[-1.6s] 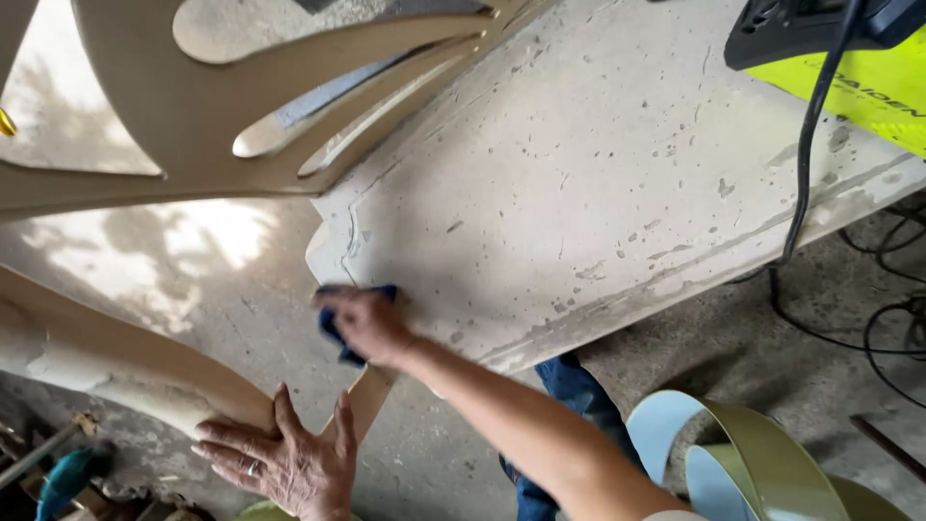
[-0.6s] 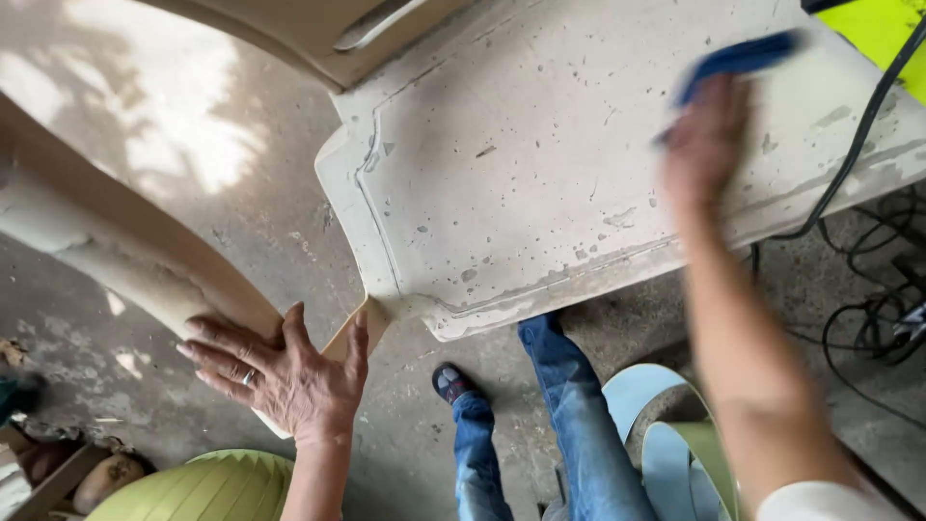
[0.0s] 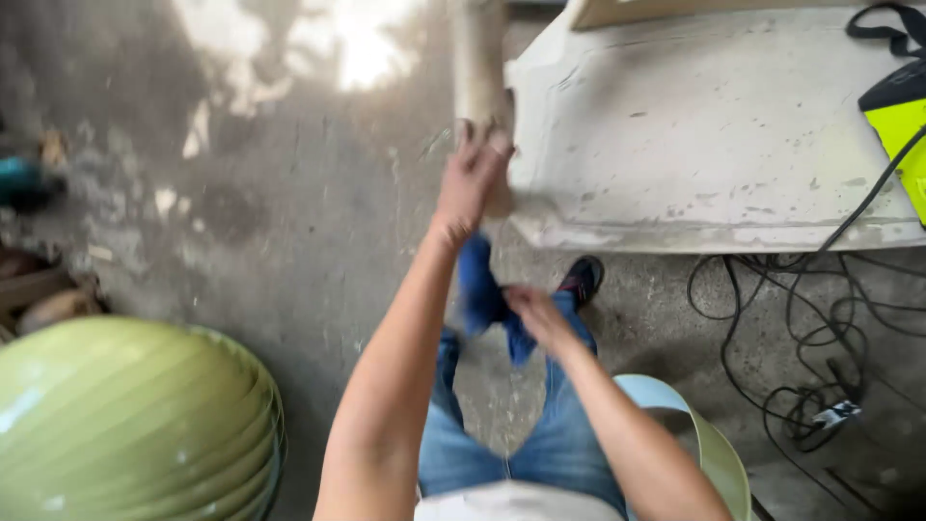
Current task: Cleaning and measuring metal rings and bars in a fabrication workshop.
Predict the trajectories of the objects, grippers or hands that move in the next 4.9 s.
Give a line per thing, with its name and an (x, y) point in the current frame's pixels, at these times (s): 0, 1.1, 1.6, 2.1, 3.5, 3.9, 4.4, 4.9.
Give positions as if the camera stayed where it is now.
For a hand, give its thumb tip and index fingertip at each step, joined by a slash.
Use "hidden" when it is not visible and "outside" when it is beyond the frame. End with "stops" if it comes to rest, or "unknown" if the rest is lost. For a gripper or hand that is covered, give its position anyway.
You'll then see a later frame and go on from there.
blue cloth: (488, 294) outside outside hidden hidden hidden hidden hidden
right hand: (510, 293)/(501, 293) outside unknown

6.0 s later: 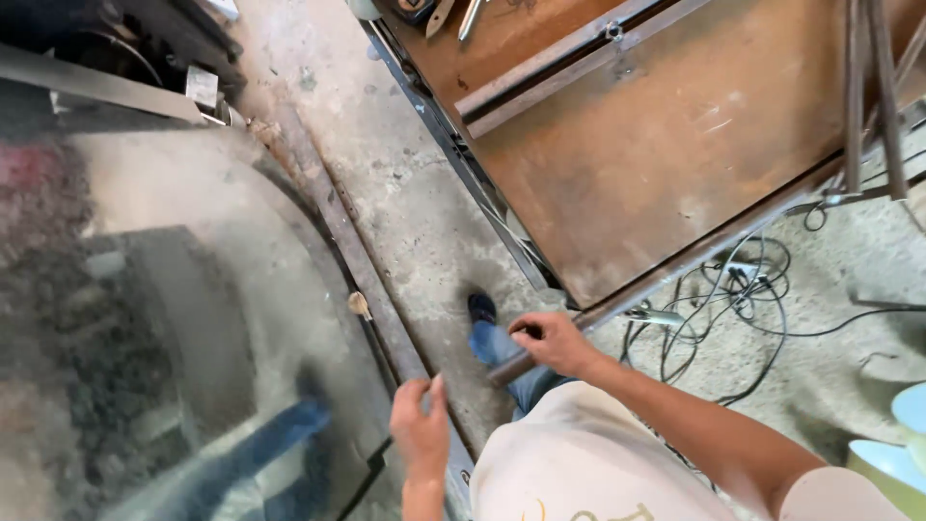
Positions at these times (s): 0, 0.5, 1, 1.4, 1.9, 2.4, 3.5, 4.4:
steel angle bar with small stud: (586, 38) (586, 38) (586, 38) (616, 15) outside (539, 10) (610, 158) (610, 158)
steel angle bar with welded nut: (600, 59) (600, 59) (600, 59) (631, 36) outside (542, 46) (587, 166) (587, 166)
left hand: (441, 381)/(429, 380) (483, 228)/(481, 200) (466, 127)/(455, 99) (521, 113)/(510, 56) (491, 32)/(493, 69) (420, 29)/(410, 62) outside (498, 1)/outside
right hand: (513, 337)/(509, 332) (485, 218)/(433, 213) (538, 247)/(522, 245) (561, 199)/(547, 203) (647, 31)/(633, 50) (615, 25)/(613, 41) (548, 168)/(541, 181) (488, 84)/(481, 100)

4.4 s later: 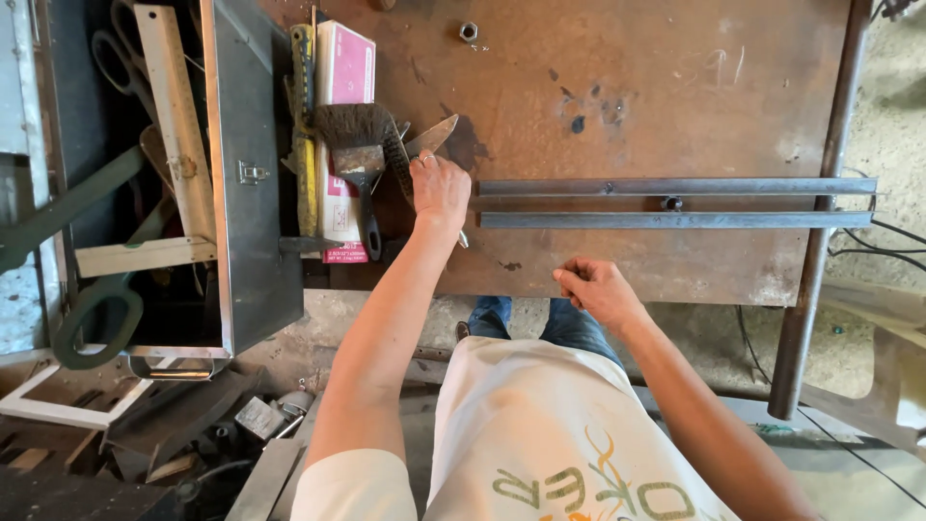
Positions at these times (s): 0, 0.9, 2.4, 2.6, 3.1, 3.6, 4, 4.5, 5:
black tape measure with yellow blade: (399, 260) (399, 260) (383, 263) (489, 278) (743, 312) (753, 289) (790, 177) (776, 175) (776, 173)
left hand: (447, 184)/(441, 178) (664, 218)/(662, 206) (412, 252)/(381, 263) (496, 267)/(490, 258) (757, 295)/(757, 294) (787, 306)/(776, 280) (818, 186)/(800, 184) (799, 181)/(787, 181) (801, 178)/(787, 179)
right hand: (557, 275)/(559, 284) (668, 185)/(648, 194) (704, 287)/(694, 295) (738, 295)/(720, 302) (782, 307)/(758, 317) (837, 303)/(832, 303) (918, 267)/(903, 248) (901, 257)/(883, 249) (882, 243)/(871, 239)

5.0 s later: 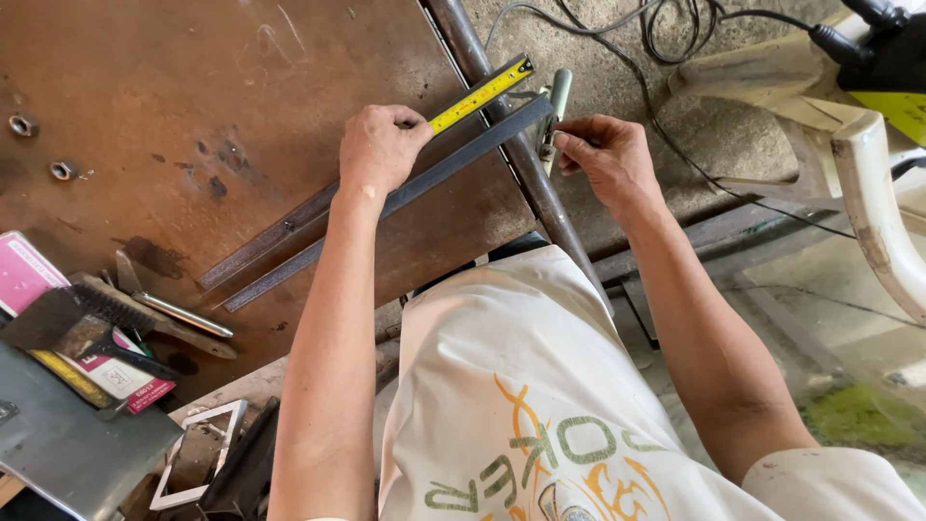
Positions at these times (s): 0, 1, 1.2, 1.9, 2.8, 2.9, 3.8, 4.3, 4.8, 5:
black tape measure with yellow blade: (405, 130) (426, 119) (432, 119) (436, 118) (437, 119) (437, 118) (439, 109) (448, 107) stops
left hand: (425, 127)/(424, 126) (459, 118)/(431, 110) (462, 120)/(426, 110) (467, 122)/(430, 107) (465, 122)/(427, 109) (466, 121)/(427, 109) (473, 118)/(434, 103) (490, 115)/(439, 100) stops
right hand: (560, 138)/(556, 132) (629, 1)/(626, 16) (628, 1)/(624, 17) (637, 10)/(633, 27) (598, 78)/(593, 59) (581, 92)/(577, 77) (565, 61)/(563, 51) (567, 65)/(565, 53) stops

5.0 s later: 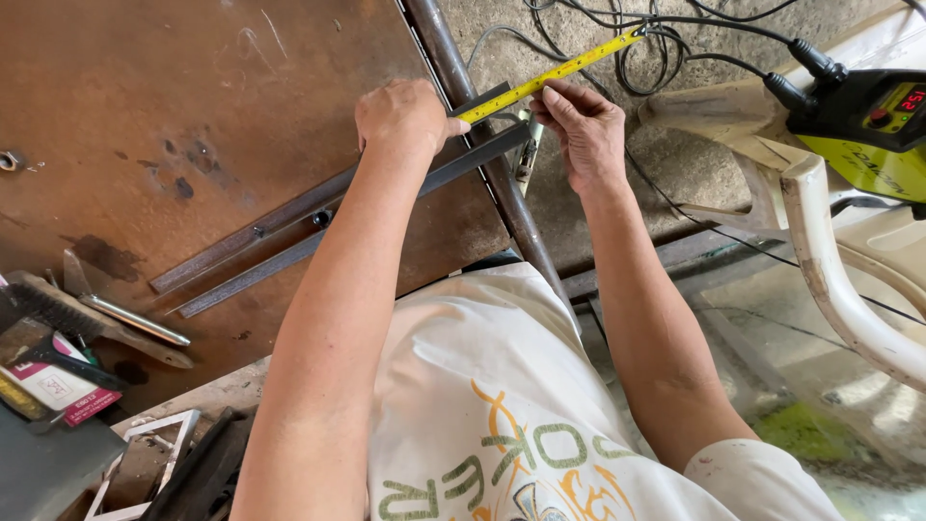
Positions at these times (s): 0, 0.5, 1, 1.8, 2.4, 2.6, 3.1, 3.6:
right hand: (552, 95)/(550, 83) (540, 112)/(544, 97) (515, 121)/(519, 112) stops

